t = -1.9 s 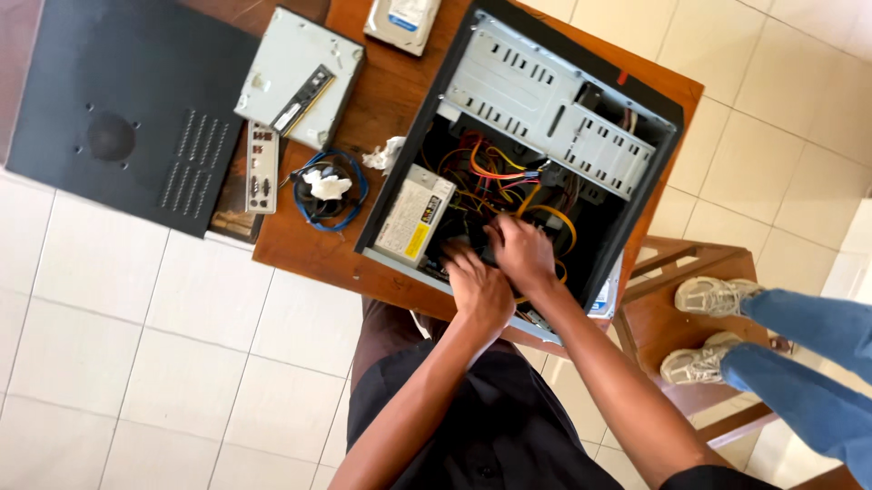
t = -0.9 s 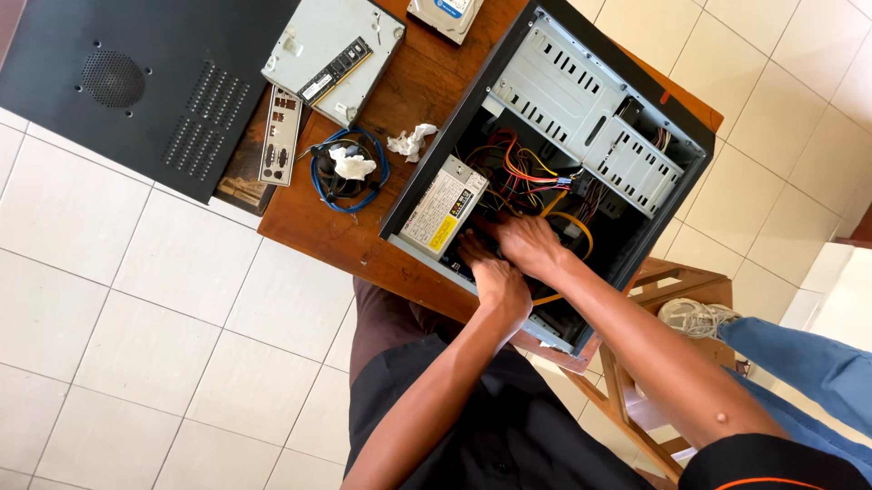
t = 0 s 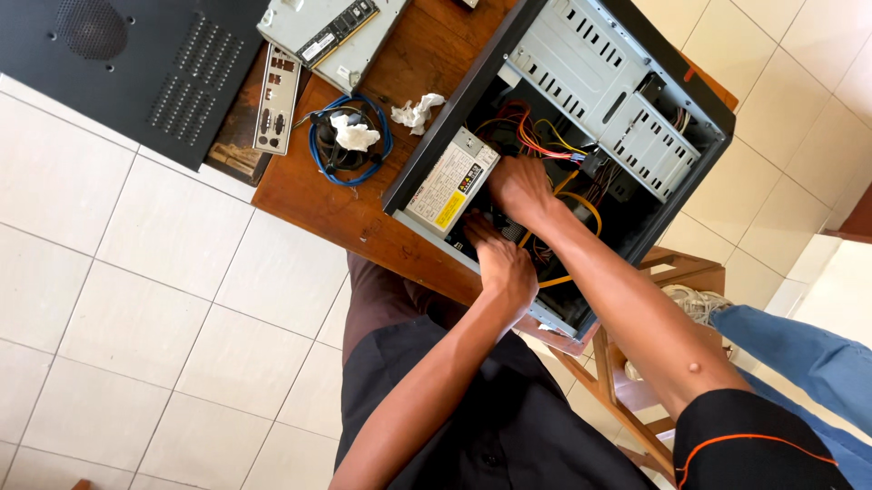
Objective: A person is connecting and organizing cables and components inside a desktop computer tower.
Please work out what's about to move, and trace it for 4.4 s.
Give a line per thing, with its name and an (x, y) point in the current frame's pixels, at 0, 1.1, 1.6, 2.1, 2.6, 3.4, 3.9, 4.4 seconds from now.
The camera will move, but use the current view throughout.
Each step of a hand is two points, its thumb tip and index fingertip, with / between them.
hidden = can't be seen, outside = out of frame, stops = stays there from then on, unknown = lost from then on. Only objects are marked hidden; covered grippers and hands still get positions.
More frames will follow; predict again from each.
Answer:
left hand: (522, 259)/(492, 241) (515, 211)/(513, 218) (505, 196)/(501, 207) (503, 191)/(492, 201) (504, 188)/(497, 201) (501, 133)/(479, 81) (493, 128)/(477, 78) (494, 133)/(479, 82)
right hand: (493, 182)/(504, 189) (524, 216)/(514, 217) (452, 243)/(450, 245) (455, 243)/(449, 245) (475, 241)/(462, 241) (572, 250)/(571, 237) (467, 238)/(465, 246) (460, 232)/(460, 244)

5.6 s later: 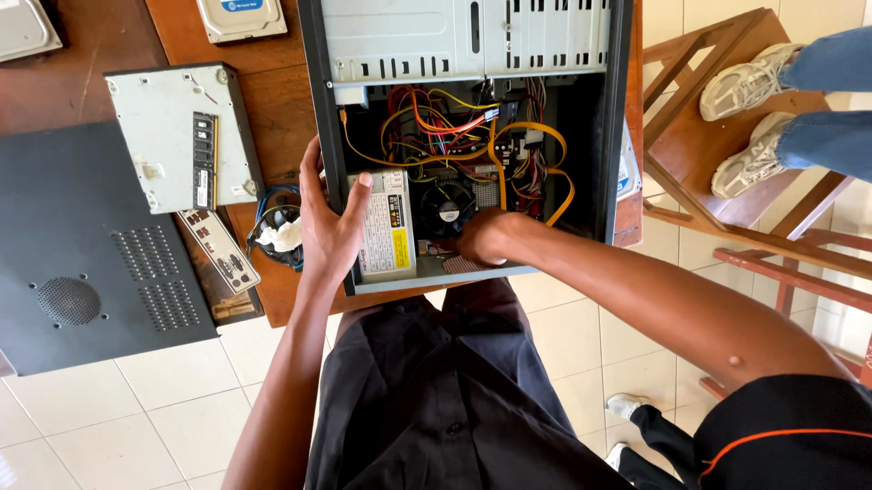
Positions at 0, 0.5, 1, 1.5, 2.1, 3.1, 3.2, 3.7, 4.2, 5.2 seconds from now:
bundle of red, orange and yellow power wires: (439, 127) (439, 127) (439, 127) (439, 127) (439, 127) (439, 127) (439, 127) (439, 127) (439, 127) (484, 112)
left hand: (366, 173)/(319, 137) (366, 176)/(319, 140) (376, 196)/(406, 154) (452, 221)/(438, 219) (449, 227)/(442, 219) (444, 214)/(444, 216) (443, 203)/(450, 201) (441, 219)/(449, 220) (393, 224)/(441, 195) (484, 135)/(479, 112)
right hand: (460, 248)/(458, 248) (473, 251)/(467, 251) (529, 248)/(513, 262) (493, 251)/(478, 251) (463, 240)/(480, 244) (494, 244)/(497, 253) (511, 232)/(486, 237) (529, 239)/(527, 245) (560, 208)/(552, 223) (536, 228)/(549, 255)

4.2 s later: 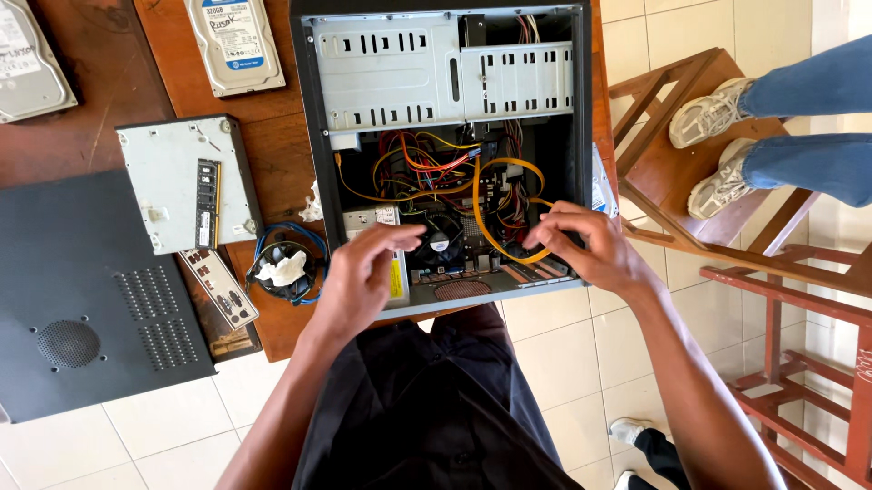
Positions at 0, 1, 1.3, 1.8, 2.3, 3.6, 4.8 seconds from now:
bundle of red, orange and yellow power wires: (426, 165) (464, 148) (454, 153) (422, 156) (405, 174) (418, 183) (421, 186)
left hand: (382, 254)/(426, 226) (465, 169)/(459, 149) (456, 170)/(464, 156) (424, 192)/(445, 186) (444, 228)/(457, 222) (440, 266)/(442, 244) (375, 267)/(378, 248)
right hand: (535, 234)/(530, 248) (517, 253)/(531, 278) (517, 251)/(532, 276) (515, 248)/(529, 273) (523, 235)/(513, 236) (452, 253)/(451, 249) (462, 261)/(463, 262)

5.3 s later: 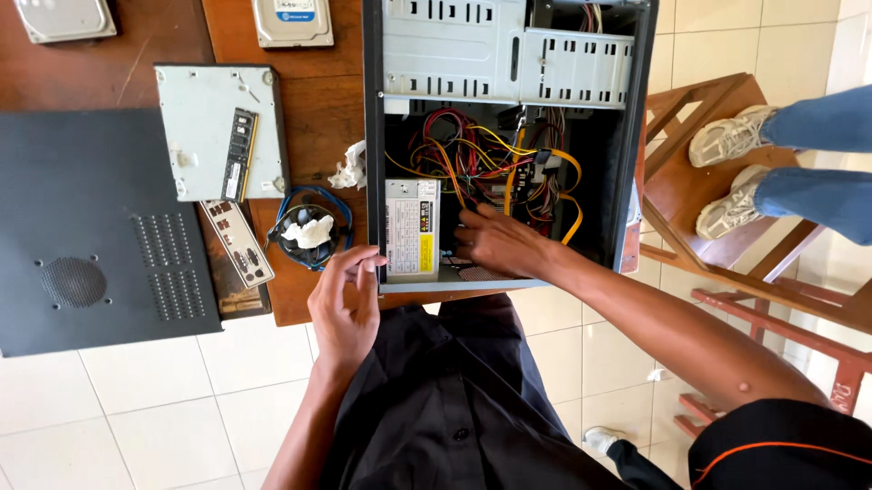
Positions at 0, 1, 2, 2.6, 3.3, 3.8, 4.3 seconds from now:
left hand: (364, 261)/(376, 247) (347, 317)/(355, 306) (345, 326)/(354, 312) (339, 324)/(348, 311) (333, 322)/(340, 310) stops
right hand: (469, 250)/(469, 255) (473, 254)/(469, 254) (464, 254)/(453, 254) (473, 250)/(479, 252) (470, 252)/(474, 251) (489, 248)/(473, 255) (477, 252)/(472, 250)

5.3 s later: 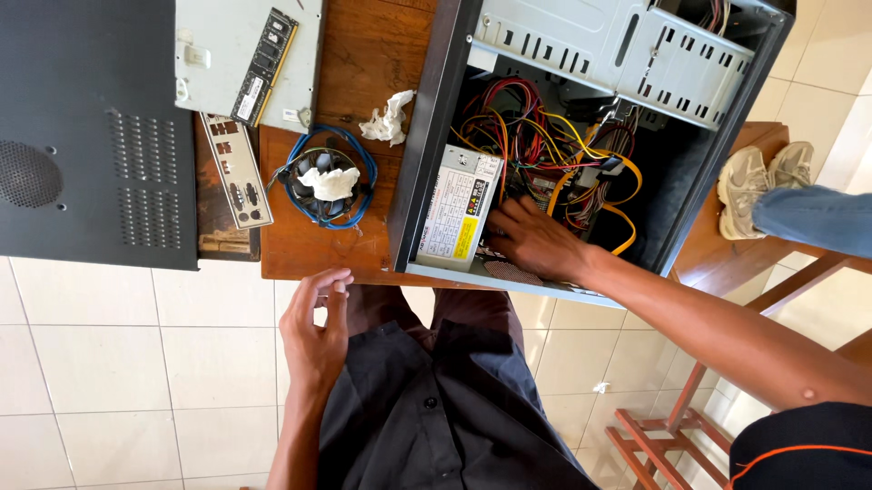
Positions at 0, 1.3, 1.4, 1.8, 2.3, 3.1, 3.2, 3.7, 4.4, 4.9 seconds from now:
bundle of red, orange and yellow power wires: (503, 139) (501, 133) (502, 133) (501, 131) (499, 135) (501, 146) (497, 150) (497, 154) (503, 160) (498, 163)
left hand: (334, 285)/(348, 271) (331, 285)/(346, 272) (334, 283)/(348, 270) (330, 281)/(345, 269) (336, 280)/(349, 267) (422, 213)/(446, 194) (422, 222)/(445, 205) (424, 216)/(448, 206) (447, 211)/(468, 205) (452, 200)/(475, 199)
right hand: (490, 242)/(495, 244) (492, 237)/(490, 242) (490, 238)/(490, 241) (489, 238)/(489, 241) (484, 244)/(485, 244) (503, 204)/(490, 185) (501, 207)/(489, 197) (506, 216)/(490, 207) (524, 229)/(496, 200) (498, 245)/(489, 233)

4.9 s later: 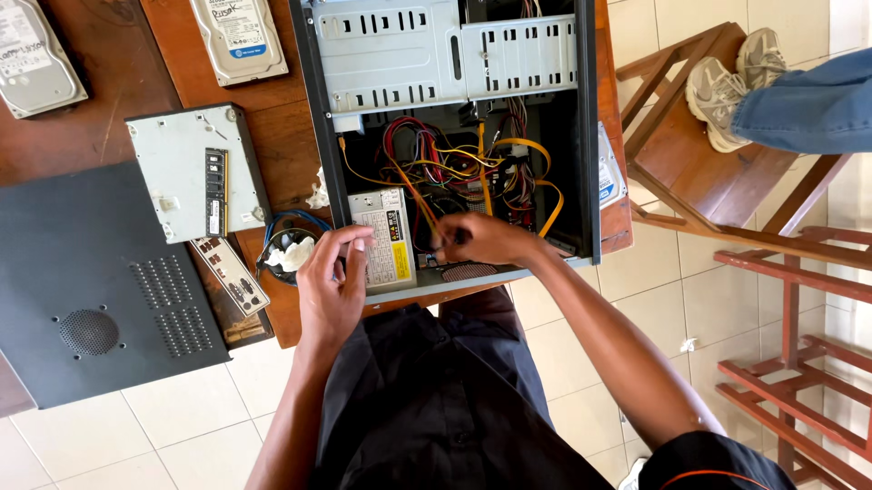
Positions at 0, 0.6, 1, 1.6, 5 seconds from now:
bundle of red, orange and yellow power wires: (413, 191) (414, 186) (428, 188) (431, 185) (426, 203)
left hand: (354, 240)/(371, 233) (353, 238)/(371, 232) (353, 238)/(370, 230) (354, 233)/(371, 223) (429, 165)/(445, 157)
right hand: (439, 256)/(433, 247) (421, 256)/(414, 222) (450, 238)/(446, 235) (456, 240)/(459, 228) unknown

